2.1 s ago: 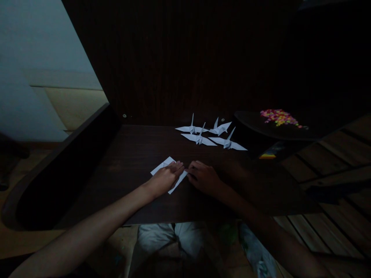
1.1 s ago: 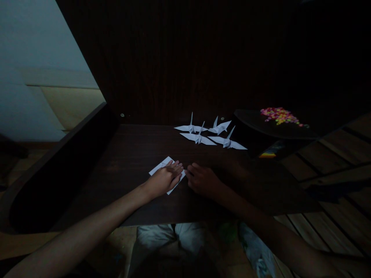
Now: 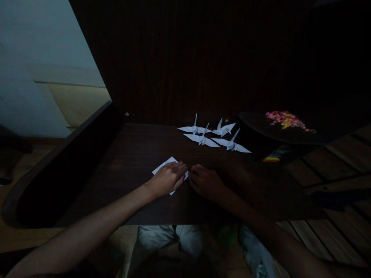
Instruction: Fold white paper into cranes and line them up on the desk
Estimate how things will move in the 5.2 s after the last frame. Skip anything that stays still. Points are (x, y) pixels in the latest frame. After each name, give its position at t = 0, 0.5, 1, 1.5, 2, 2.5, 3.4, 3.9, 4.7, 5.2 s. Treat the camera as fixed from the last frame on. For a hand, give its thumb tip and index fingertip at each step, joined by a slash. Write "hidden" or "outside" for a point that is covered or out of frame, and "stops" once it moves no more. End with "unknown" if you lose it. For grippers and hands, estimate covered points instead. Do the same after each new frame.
folded white paper square: (172, 174) (172, 174) (171, 174) (172, 174) (171, 173) (170, 173) (170, 174) (170, 174) (174, 167) (180, 163)
left hand: (184, 176)/(189, 170) (184, 178)/(189, 173) (184, 177)/(189, 173) (184, 177)/(187, 174) (186, 175)/(187, 175) (187, 173)/(187, 176) (187, 173)/(184, 170) (182, 173)/(185, 170) (175, 172)/(183, 167) (173, 168)/(177, 166)
right hand: (191, 179)/(190, 178) (192, 178)/(191, 177) (191, 179)/(188, 177) (194, 177)/(190, 175) (193, 179)/(189, 177) (192, 179)/(191, 179) (193, 177)/(193, 179) (194, 175)/(194, 178) (190, 179)/(181, 175) (183, 187)/(174, 180)

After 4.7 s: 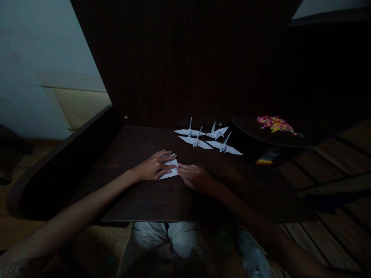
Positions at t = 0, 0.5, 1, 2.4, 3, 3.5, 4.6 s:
right hand: (183, 179)/(175, 175) (176, 187)/(168, 180) (180, 172)/(175, 167) (175, 167)/(176, 161) (175, 166)/(176, 161) (175, 169)/(175, 160) (174, 171)/(176, 172)

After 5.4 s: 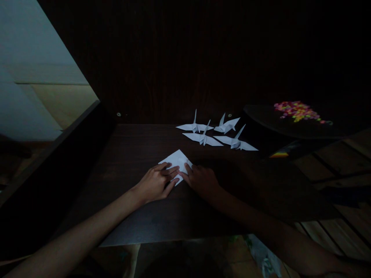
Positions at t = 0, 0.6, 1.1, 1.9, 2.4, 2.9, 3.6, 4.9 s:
left hand: (177, 181)/(181, 173) (177, 181)/(181, 172) (177, 181)/(182, 170) (178, 179)/(183, 173) (178, 181)/(183, 173) (180, 177)/(180, 152) (175, 178)/(175, 148) (176, 182)/(179, 156)
right hand: (181, 175)/(185, 166) (181, 171)/(188, 161) (183, 169)/(191, 158) (185, 163)/(187, 163) (185, 164)/(188, 162) (186, 163)/(187, 158) (180, 176)/(183, 159) (185, 166)/(186, 164)

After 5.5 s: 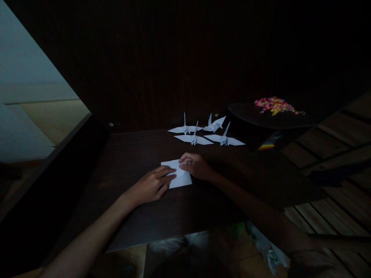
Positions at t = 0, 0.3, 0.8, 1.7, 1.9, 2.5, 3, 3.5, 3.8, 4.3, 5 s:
folded white paper square: (177, 173) (175, 170) (172, 170) (174, 169) (173, 171) (171, 170) (172, 174) (174, 178) (174, 183) (176, 183) (177, 181)
left hand: (169, 183)/(179, 179) (161, 178)/(174, 176) (167, 181)/(171, 169) (171, 187)/(175, 167) (170, 189)/(174, 165) (168, 173)/(166, 182) (168, 172)/(167, 178) (166, 170)/(169, 175) (165, 176)/(171, 176) (174, 181)/(173, 186) (175, 177)/(173, 184)
right hand: (180, 167)/(180, 164) (181, 168)/(179, 165) (177, 180)/(174, 171) (179, 172)/(176, 173) (182, 169)/(177, 171) (181, 166)/(178, 159) (180, 168)/(180, 168) (180, 169)/(174, 164) (181, 171)/(174, 168) (180, 169)/(172, 158) (178, 166)/(177, 167)

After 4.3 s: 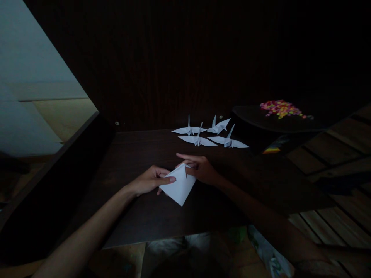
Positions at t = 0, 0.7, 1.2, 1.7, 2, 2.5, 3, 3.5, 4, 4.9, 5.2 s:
left hand: (177, 181)/(175, 186) (178, 176)/(175, 184) (176, 174)/(174, 183) (178, 177)/(176, 185) (178, 179)/(178, 184) (177, 178)/(179, 182) (178, 179)/(180, 179) (177, 174)/(178, 183) (178, 177)/(180, 175) stops
right hand: (183, 169)/(175, 158) (181, 166)/(180, 168) (181, 168)/(180, 169) (180, 167)/(178, 170) (180, 167)/(179, 171) (179, 168)/(178, 170) (179, 168)/(178, 171) (181, 167)/(180, 170) (181, 167)/(180, 170) (182, 167)/(182, 174) (183, 166)/(184, 173)

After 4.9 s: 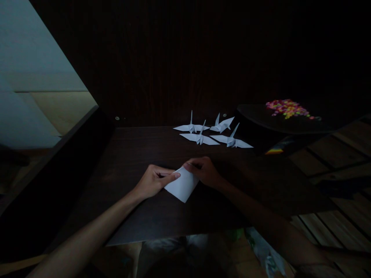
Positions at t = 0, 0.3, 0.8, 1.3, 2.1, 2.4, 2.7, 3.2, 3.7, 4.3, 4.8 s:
folded white paper square: (183, 183) (183, 182) (185, 167) (185, 167) (187, 168) (186, 167) (186, 167) (184, 190) (185, 198) (186, 193) (181, 167)
left hand: (180, 177)/(182, 176) (179, 175)/(181, 174) (175, 167)/(177, 166) (174, 167)/(176, 167) (175, 172)/(179, 170) (176, 170)/(178, 167) (174, 170)/(176, 172) (177, 181)/(179, 183) (179, 187)/(179, 193) (180, 185)/(180, 188) (171, 171)/(174, 166)
right hand: (184, 166)/(183, 173) (185, 165)/(185, 172) (191, 157)/(192, 159) (192, 157)/(192, 159) (194, 156)/(193, 160) (194, 156)/(193, 159) (193, 157)/(193, 160) (185, 177)/(185, 179) (183, 185)/(181, 187) (183, 175)/(183, 178) (188, 160)/(183, 156)

